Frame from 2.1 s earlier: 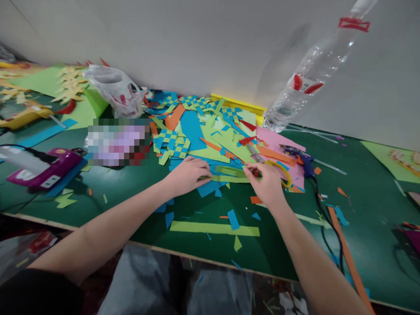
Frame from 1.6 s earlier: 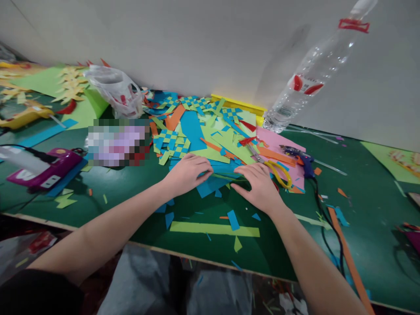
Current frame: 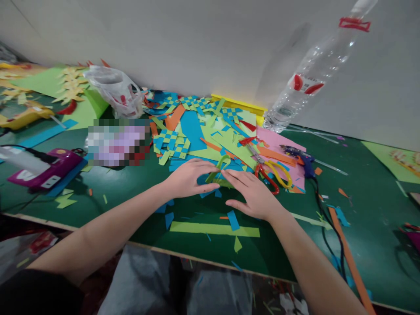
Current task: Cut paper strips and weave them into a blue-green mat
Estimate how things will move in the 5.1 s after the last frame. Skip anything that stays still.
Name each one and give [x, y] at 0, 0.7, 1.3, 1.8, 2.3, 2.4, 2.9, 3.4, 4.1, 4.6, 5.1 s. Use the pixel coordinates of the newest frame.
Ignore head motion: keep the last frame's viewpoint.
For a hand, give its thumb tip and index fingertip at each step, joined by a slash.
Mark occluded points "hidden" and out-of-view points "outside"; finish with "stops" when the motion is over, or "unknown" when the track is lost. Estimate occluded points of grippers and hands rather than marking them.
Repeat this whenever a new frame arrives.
light green paper strip: [222, 165] [225, 175] [225, 175] [225, 174] [225, 175] [225, 173] [225, 172] [225, 172] [226, 170] [226, 175] [226, 175]
left hand: [218, 186]/[220, 173] [211, 177]/[224, 169] [214, 176]/[216, 168] [215, 176]/[213, 172] [213, 174]/[212, 172] [212, 173]/[212, 172] [212, 171]/[211, 170] [211, 170]/[211, 170] [210, 168]/[212, 157] [207, 233]/[210, 205] [209, 226]/[207, 205]
right hand: [225, 204]/[220, 172] [230, 187]/[236, 162] [237, 178]/[237, 178] [237, 177]/[238, 177] [236, 178]/[238, 176] [238, 177]/[239, 174] [240, 175]/[240, 175] [239, 176]/[239, 178] [243, 173]/[243, 170] [227, 210]/[236, 198] [234, 186]/[243, 189]

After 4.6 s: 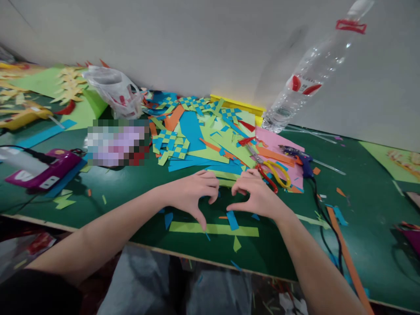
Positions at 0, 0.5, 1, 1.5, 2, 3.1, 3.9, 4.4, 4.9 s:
light green paper strip: [214, 228] [214, 222] [218, 204] [216, 197] [216, 198] [220, 196] [212, 178] [217, 173] [222, 182]
left hand: [206, 233]/[209, 205] [208, 226]/[206, 204] [212, 215]/[218, 198] [213, 201]/[214, 197] [211, 206]/[217, 193] [218, 200]/[213, 200] [208, 172]/[197, 180] [213, 166]/[209, 163] [217, 188]/[217, 175]
right hand: [226, 209]/[235, 198] [232, 186]/[242, 189] [255, 165]/[256, 176] [239, 178]/[242, 184] [238, 184]/[248, 196] [238, 184]/[239, 188] [236, 184]/[232, 185] [235, 184]/[231, 182] [225, 194]/[219, 182]

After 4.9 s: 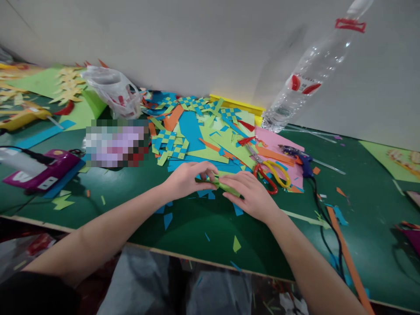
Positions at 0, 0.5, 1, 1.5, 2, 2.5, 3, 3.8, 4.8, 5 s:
light green paper strip: [222, 182] [217, 186] [218, 185] [222, 174] [222, 177] [222, 176] [222, 176] [222, 173] [217, 186] [218, 193]
left hand: [217, 188]/[216, 175] [218, 196]/[222, 184] [215, 192]/[220, 183] [212, 172]/[209, 170] [216, 176]/[212, 173] [214, 174]/[213, 172] [213, 174]/[213, 173] [210, 170]/[209, 170] [205, 168]/[205, 169] [201, 168]/[202, 166]
right hand: [225, 194]/[218, 182] [221, 200]/[219, 195] [223, 196]/[223, 197] [237, 180]/[236, 177] [233, 181]/[231, 182] [234, 180]/[232, 184] [234, 180]/[233, 182] [236, 177]/[238, 178] [230, 192]/[236, 196] [229, 190]/[236, 191]

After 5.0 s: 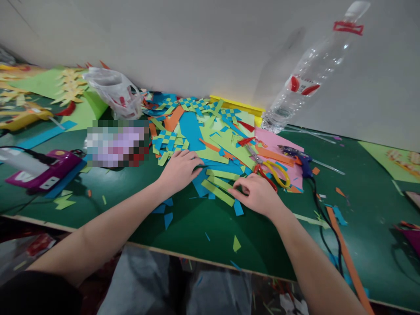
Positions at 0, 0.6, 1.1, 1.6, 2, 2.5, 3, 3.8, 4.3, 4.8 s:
light green paper strip: [218, 192] [218, 194] [217, 196] [219, 198] [219, 199] [217, 204] stops
light green paper strip: [223, 175] [216, 177] [216, 179] [217, 181] [219, 183] stops
folded light green paper strip: [221, 184] [223, 186] [226, 190] [227, 191] [226, 194] [227, 197] stops
blue paper strip: hidden [217, 167] [217, 168] [217, 169] [216, 171] [215, 174] [215, 174] [218, 176] [219, 173] [218, 168]
left hand: [202, 168]/[202, 166] [204, 170]/[207, 168] [201, 167]/[205, 163] [204, 172]/[207, 171] [204, 172]/[207, 166] [204, 181]/[204, 172] [201, 179]/[204, 172] [204, 173]/[204, 173] [208, 171]/[209, 170] [211, 176]/[217, 172]
right hand: [229, 190]/[236, 191] [225, 200]/[217, 184] [225, 201]/[218, 188] [226, 198]/[220, 187] [226, 197]/[221, 181] [227, 196]/[221, 182] [226, 200]/[220, 188] [232, 184]/[231, 175] [233, 185]/[228, 170] [223, 206]/[216, 176]

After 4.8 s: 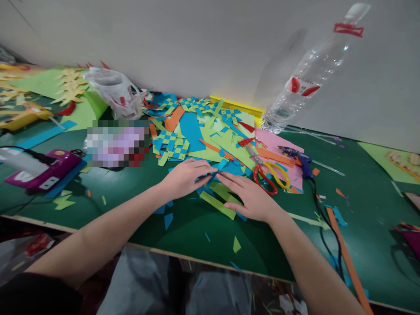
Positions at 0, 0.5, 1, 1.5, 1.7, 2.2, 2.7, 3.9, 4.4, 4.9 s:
blue paper strip: [219, 169] [213, 177] [220, 176] [222, 177] [222, 179] [221, 177] stops
left hand: [211, 176]/[218, 172] [213, 183]/[219, 170] [209, 172]/[216, 168] [212, 177]/[219, 173] [213, 177]/[219, 172] [211, 172]/[210, 170] [212, 169]/[207, 171] [212, 171]/[205, 171] [211, 165]/[208, 157] [210, 167]/[209, 163]
right hand: [223, 207]/[217, 177] [223, 209]/[219, 175] [231, 188]/[226, 171] [228, 189]/[226, 176] [232, 184]/[230, 181] [234, 181]/[233, 180] [235, 180]/[233, 178] [235, 181]/[233, 181] [244, 171]/[244, 174] [252, 165]/[251, 168]

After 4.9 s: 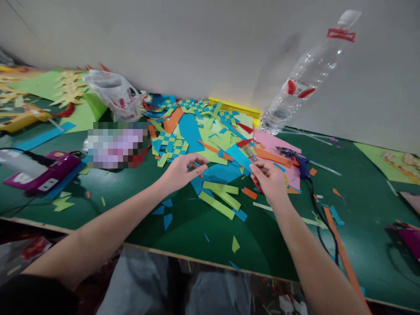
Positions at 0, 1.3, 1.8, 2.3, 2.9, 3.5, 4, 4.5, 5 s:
blue paper strip: hidden [221, 168] [221, 168] [221, 168] [221, 168] [221, 168] [214, 166] [216, 166] [214, 163]
left hand: [209, 168]/[207, 164] [212, 176]/[208, 176] [210, 174]/[207, 176] [210, 173]/[208, 175] [210, 174]/[207, 177] [196, 168]/[195, 163] [195, 167]/[196, 166] [195, 165]/[197, 164] [203, 160]/[202, 159]
right hand: [250, 165]/[249, 169] [235, 180]/[233, 179] [234, 180]/[233, 179] [235, 179]/[236, 178] [236, 179]/[237, 180] [239, 176]/[239, 173] [241, 178]/[238, 179] [240, 177]/[238, 177] [228, 191]/[223, 173]

